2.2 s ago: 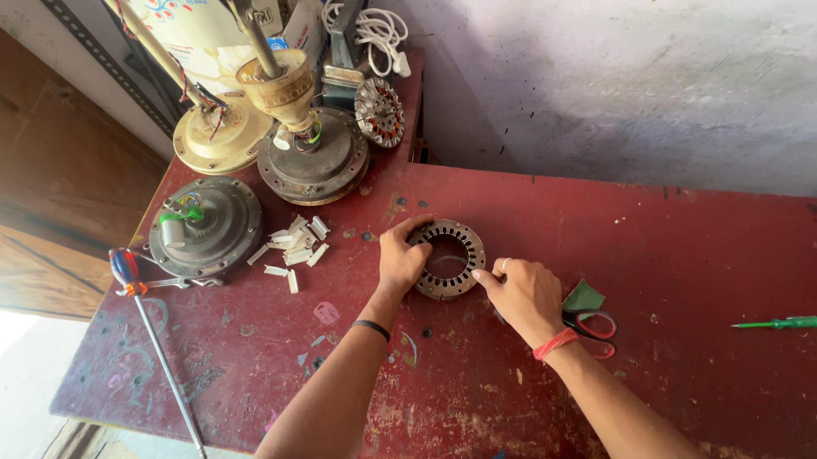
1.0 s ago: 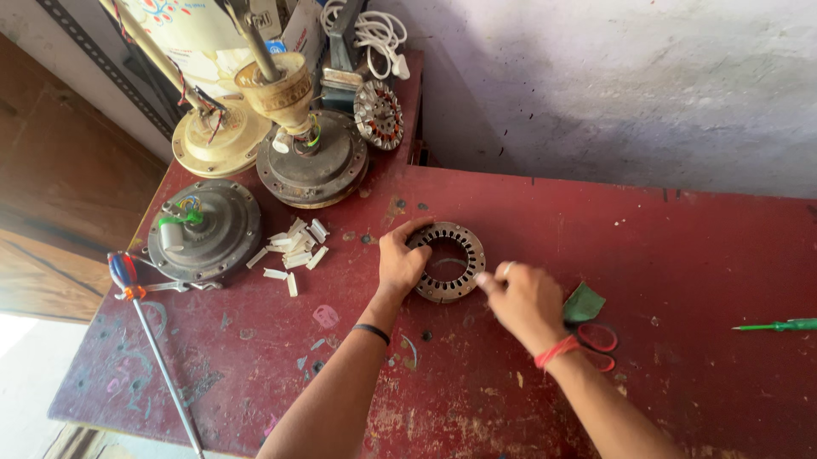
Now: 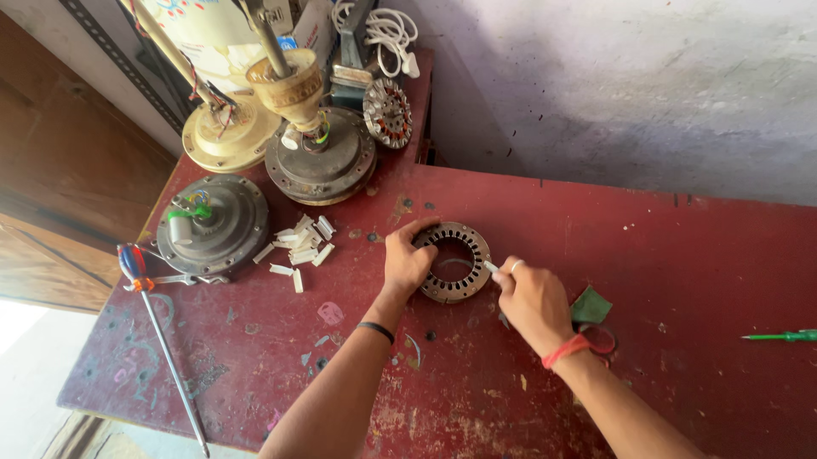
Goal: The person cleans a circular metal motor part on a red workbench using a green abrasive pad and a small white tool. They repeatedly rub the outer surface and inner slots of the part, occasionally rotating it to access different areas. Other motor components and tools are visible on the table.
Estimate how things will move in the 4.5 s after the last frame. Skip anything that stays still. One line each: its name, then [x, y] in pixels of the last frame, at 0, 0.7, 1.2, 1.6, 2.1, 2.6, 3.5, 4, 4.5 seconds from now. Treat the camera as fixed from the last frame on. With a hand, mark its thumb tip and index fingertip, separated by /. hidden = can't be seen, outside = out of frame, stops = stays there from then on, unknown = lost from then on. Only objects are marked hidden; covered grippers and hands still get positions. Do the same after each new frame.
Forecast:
scissors with red and black handles: [557, 320] [552, 315] [550, 317] [556, 304] [554, 306] [546, 323] [552, 318] [548, 329] [537, 341]
right hand: [502, 281]/[500, 286] [502, 274]/[499, 281] [496, 270]/[495, 276] [500, 273]/[499, 282] [503, 273]/[501, 280] [499, 283]/[496, 291] [500, 281]/[497, 289] [496, 288]/[495, 292] [488, 292]/[490, 298]

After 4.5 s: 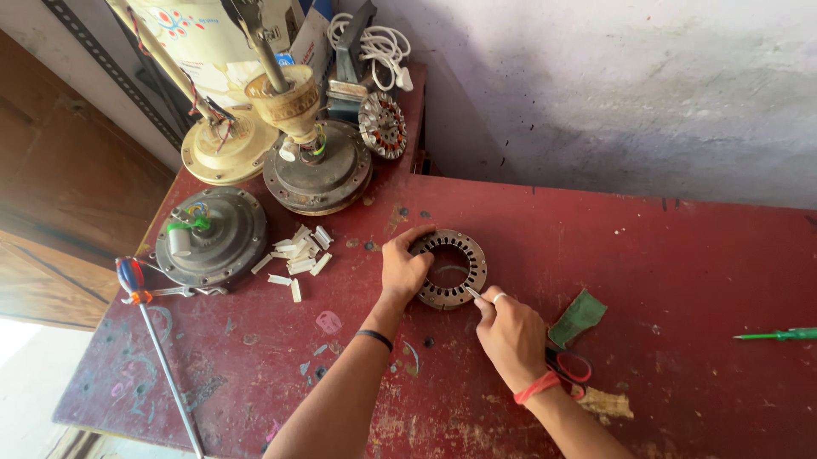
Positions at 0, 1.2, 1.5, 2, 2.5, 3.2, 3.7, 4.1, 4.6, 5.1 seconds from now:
scissors with red and black handles: [534, 342] [560, 318] [560, 322] [542, 319] [535, 327] [539, 330] [541, 330] [546, 324] [539, 331] [537, 337]
right hand: [485, 295]/[487, 301] [507, 288]/[506, 297] [505, 291]/[506, 290] [492, 299]/[484, 296] [487, 311]/[476, 291] [497, 306]/[477, 282] [504, 305]/[479, 279] [502, 302]/[483, 280] [499, 305]/[477, 283] [498, 308]/[477, 283]

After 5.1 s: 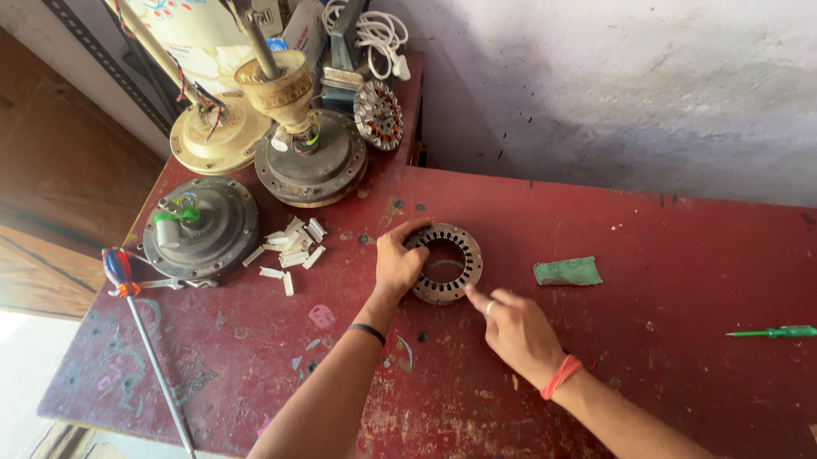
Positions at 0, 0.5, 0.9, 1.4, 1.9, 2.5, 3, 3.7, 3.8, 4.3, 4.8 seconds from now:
scissors with red and black handles: [532, 331] [537, 319] [535, 324] [532, 332] [534, 318] [530, 323] [539, 305] [538, 312] [541, 302] [541, 305] [547, 339]
right hand: [494, 302]/[473, 278] [495, 303]/[475, 276] [496, 304]/[474, 280] [494, 300]/[475, 281] [493, 296]/[470, 272] [494, 294]/[471, 271] [497, 292]/[475, 271] [496, 291]/[476, 271] [501, 290]/[483, 269] [496, 287]/[477, 264] [526, 292]/[522, 271]

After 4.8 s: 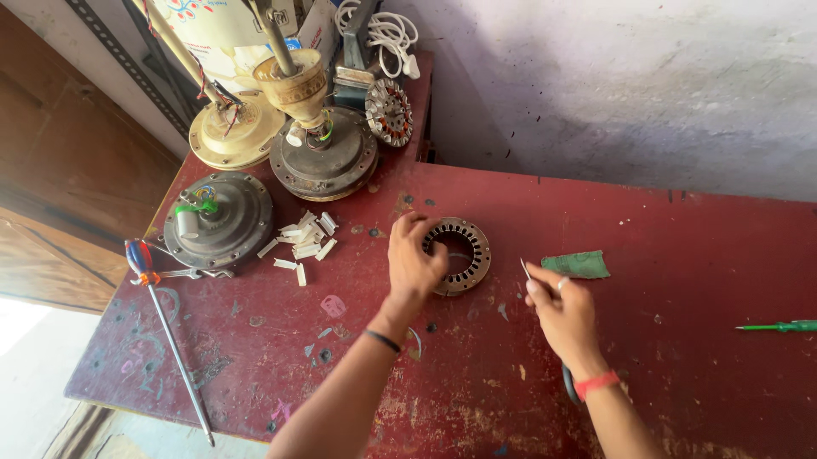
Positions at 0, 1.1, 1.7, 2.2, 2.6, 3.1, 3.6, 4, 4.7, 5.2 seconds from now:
scissors with red and black handles: [554, 331] [554, 335] [531, 292] [531, 303] [546, 294] [548, 309] [545, 314] [551, 300] [550, 317] [553, 309]
left hand: [436, 243]/[436, 222] [456, 291]/[464, 259] [438, 232]/[435, 208] stops
right hand: [533, 285]/[529, 265] [528, 303]/[529, 286] [498, 268]/[504, 251] [495, 278]/[479, 257] [504, 284]/[485, 264] [511, 292]/[491, 270] [511, 292]/[490, 272] [512, 289]/[493, 269] [511, 288]/[497, 276] [513, 288]/[501, 271]

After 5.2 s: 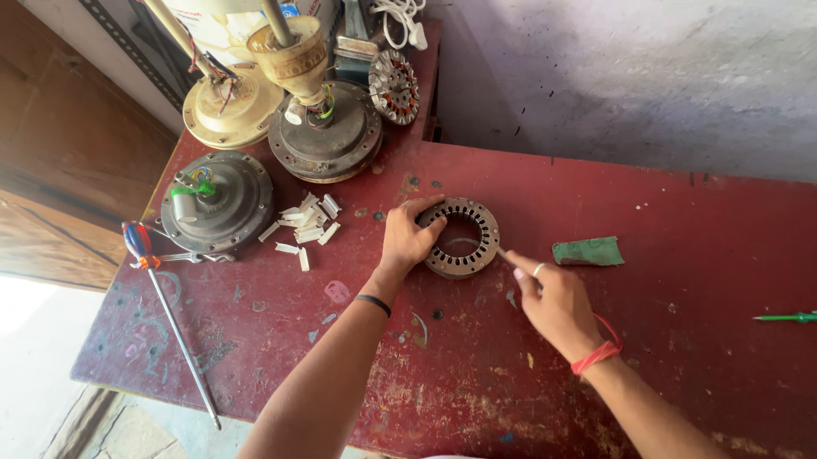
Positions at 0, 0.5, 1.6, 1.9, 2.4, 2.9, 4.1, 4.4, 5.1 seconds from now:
scissors with red and black handles: [559, 302] [554, 294] [551, 301] [551, 297] [555, 284] [544, 292] [544, 298] [547, 297] [559, 287]
right hand: [518, 280]/[507, 262] [507, 266]/[498, 257] [507, 269]/[499, 261] [509, 268]/[501, 262] [512, 268]/[503, 265] [504, 264]/[494, 259] [500, 270]/[489, 258] [505, 271]/[495, 262] [510, 265]/[509, 270]

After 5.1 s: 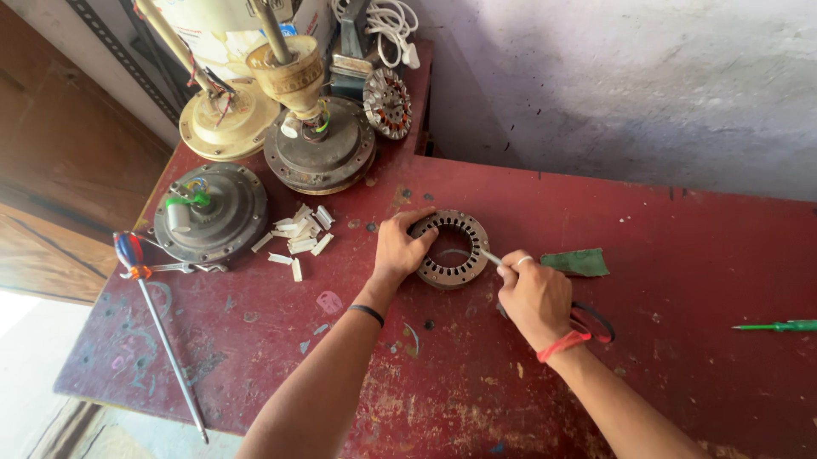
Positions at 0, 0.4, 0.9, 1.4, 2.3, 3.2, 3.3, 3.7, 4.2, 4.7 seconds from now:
scissors with red and black handles: [551, 296] [540, 309] [546, 307] [541, 346] stops
green abrasive pad: [574, 263] [574, 263] [574, 263] [574, 263] [483, 267] [478, 267] [478, 272] [481, 269] [481, 251] [486, 269]
right hand: [503, 274]/[502, 280] [494, 275]/[498, 278] [493, 278]/[495, 283] [491, 329]/[495, 324] [478, 255]/[491, 257] [482, 253]/[496, 268] [481, 251]/[495, 267] [483, 252]/[499, 266] [485, 252]/[499, 270] [480, 245]/[502, 243]

